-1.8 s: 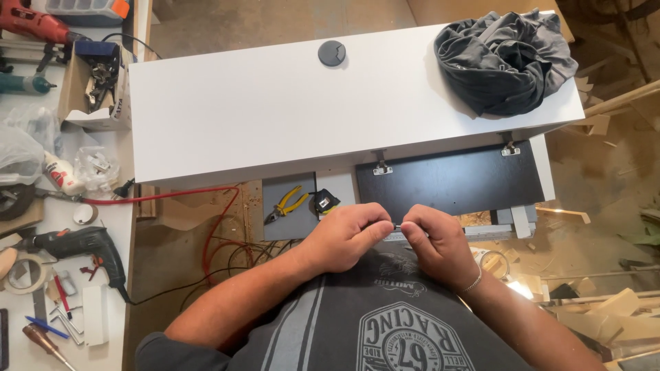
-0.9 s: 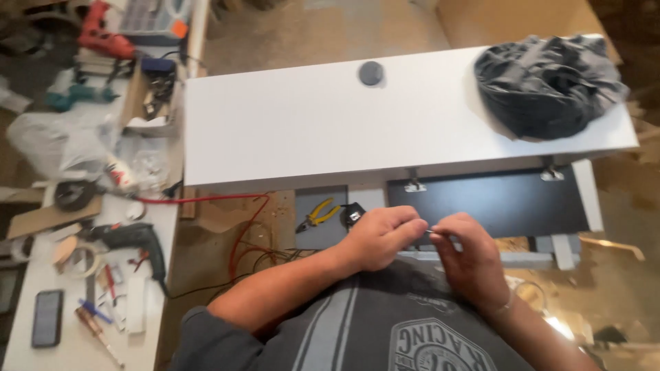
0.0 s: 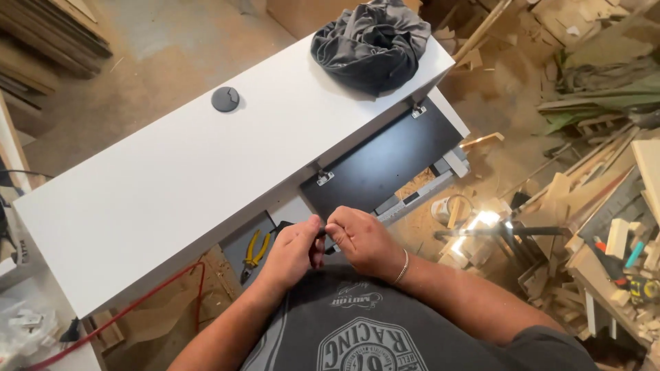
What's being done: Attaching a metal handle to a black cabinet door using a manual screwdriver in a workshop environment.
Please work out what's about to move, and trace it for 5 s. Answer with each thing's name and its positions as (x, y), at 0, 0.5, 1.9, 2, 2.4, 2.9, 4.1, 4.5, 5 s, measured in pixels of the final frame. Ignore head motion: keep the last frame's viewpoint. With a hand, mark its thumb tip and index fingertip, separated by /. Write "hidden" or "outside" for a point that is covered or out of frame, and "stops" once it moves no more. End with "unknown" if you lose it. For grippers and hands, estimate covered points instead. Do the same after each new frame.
small black handle knob: (321, 232) (330, 232) (390, 174) (392, 173) hidden hidden hidden (313, 219) (412, 157)
small silver screw: hidden hidden (405, 167) (406, 167) hidden hidden (401, 148) stops
left hand: (317, 219)/(322, 249) (327, 219)/(337, 235) (396, 178)/(394, 169) (392, 170)/(394, 173) (340, 195)/(348, 202) (329, 226)/(329, 233) (319, 212)/(324, 219) (312, 205)/(315, 216) (418, 159)/(412, 151)
right hand: (327, 222)/(330, 234) (335, 228)/(338, 237) (406, 171)/(407, 177) (407, 170)/(407, 174) (406, 166)/(411, 173) (400, 172)/(403, 176) (415, 175)/(422, 163) (412, 159)/(411, 149) (423, 150)/(416, 150)

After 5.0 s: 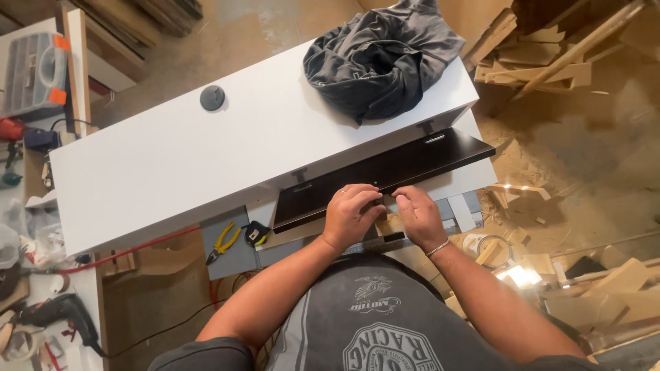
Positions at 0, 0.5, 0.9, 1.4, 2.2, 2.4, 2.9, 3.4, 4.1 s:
black cabinet door: (384, 177) (388, 178) (391, 173) (389, 168) (384, 159) stops
small black handle knob: (377, 202) hidden hidden hidden (366, 173) (366, 175) (367, 174) stops
left hand: (384, 206)/(379, 196) (380, 206)/(381, 200) (381, 201)/(376, 177) (360, 182)/(365, 164) (358, 175)/(363, 158) stops
right hand: (400, 195)/(393, 193) (381, 201)/(375, 203) (403, 191)/(404, 192) (384, 186)/(380, 184) (366, 177)/(372, 173) (367, 177)/(371, 174) (372, 174)/(371, 175) (369, 176)/(367, 176) (381, 172)/(373, 172)

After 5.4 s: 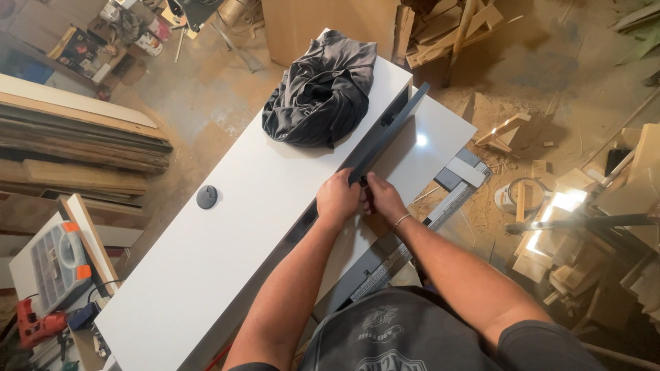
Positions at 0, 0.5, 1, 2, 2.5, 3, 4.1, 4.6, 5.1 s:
right hand: (366, 176)/(363, 188) (360, 177)/(361, 188) (364, 177)/(364, 185) (360, 177)/(358, 186) (359, 175)/(357, 184) (362, 180)/(362, 185) (363, 183)/(363, 184) (372, 176)/(361, 190) (366, 180)/(367, 175)

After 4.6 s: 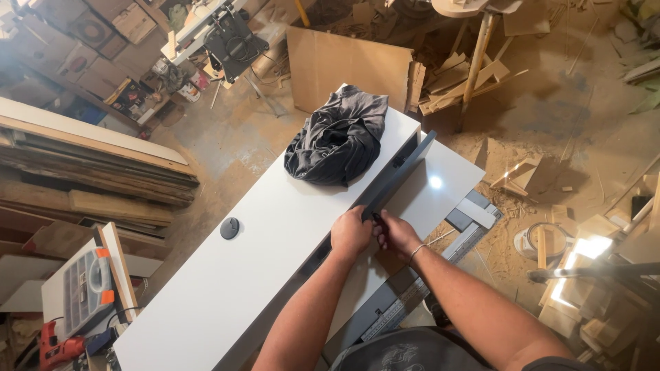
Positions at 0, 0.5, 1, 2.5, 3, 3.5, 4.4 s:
black cabinet door: (373, 203) (372, 200) (385, 194) (379, 205) stops
amber-handled screwdriver: hidden hidden outside outside outside outside (482, 207)
small brown square board: (389, 261) (389, 261) (389, 261) (389, 261) (389, 261) (389, 261) (409, 252)
left hand: (368, 221)/(365, 211) (363, 226)/(359, 217) (347, 248)/(342, 230) outside unknown
right hand: (385, 211)/(375, 225) (379, 215)/(381, 210) (381, 204)/(383, 206) unknown

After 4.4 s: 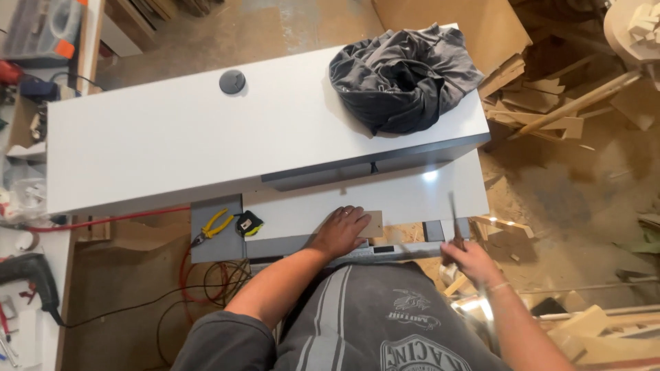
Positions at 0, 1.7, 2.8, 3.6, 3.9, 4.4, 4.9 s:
black cabinet door: (375, 166) (375, 166) (375, 164) (370, 202) (370, 202) (363, 200) (360, 203)
amber-handled screwdriver: (457, 237) hidden (445, 193) (429, 182) (415, 190) (397, 208) (390, 207)
small brown square board: (369, 224) (28, 351) (43, 347) hidden hidden hidden hidden
left hand: (362, 241)/(368, 218) (71, 348)/(54, 354) (366, 167)/(373, 169) (383, 218)/(388, 219) (390, 230)/(391, 233) (373, 213)/(380, 225) (371, 215)/(378, 226)
right hand: (441, 246)/(441, 259) (426, 229)/(425, 227) (453, 217)/(451, 210) (462, 188)/(458, 174) (443, 192)/(435, 179) (418, 202)/(407, 196) (411, 199)/(401, 194)

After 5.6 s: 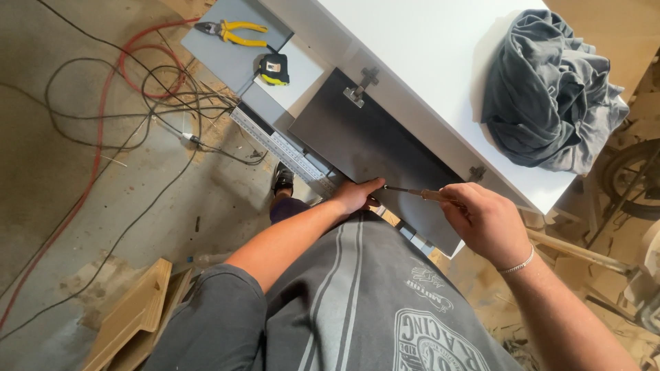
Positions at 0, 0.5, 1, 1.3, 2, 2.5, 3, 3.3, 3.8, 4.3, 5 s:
black cabinet door: (377, 157) (381, 156) (388, 153) (391, 153) (389, 152) (390, 152) (391, 151) (393, 149) (398, 153) (403, 156) (394, 159)
small silver screw: (385, 187) (387, 187) (386, 188) (390, 189) (388, 187) (390, 187) (389, 187) (389, 187) (394, 182) (405, 176) (399, 183)
amber-handled screwdriver: (427, 194) (429, 189) (411, 193) (416, 193) (412, 191) (417, 192) (414, 189) (413, 189) (423, 174) (441, 160) (432, 168)
left hand: (385, 179)/(378, 184) (382, 179)/(378, 185) (380, 182)/(378, 194) (381, 182)/(379, 196) (380, 181)/(380, 192) (382, 183)/(375, 192) (382, 185)/(375, 191) (383, 189)/(377, 192) (387, 197)/(385, 205) (395, 192)/(393, 203) (394, 199)/(392, 210)
right hand: (447, 205)/(443, 195) (454, 189)/(461, 185) (431, 202)/(438, 195) (436, 203)/(450, 194) (433, 200)/(444, 189) (433, 197)/(449, 193) (436, 192)/(443, 188) (434, 198)/(438, 185) (448, 174)/(453, 169) (470, 164)/(471, 148) (465, 170)/(460, 155)

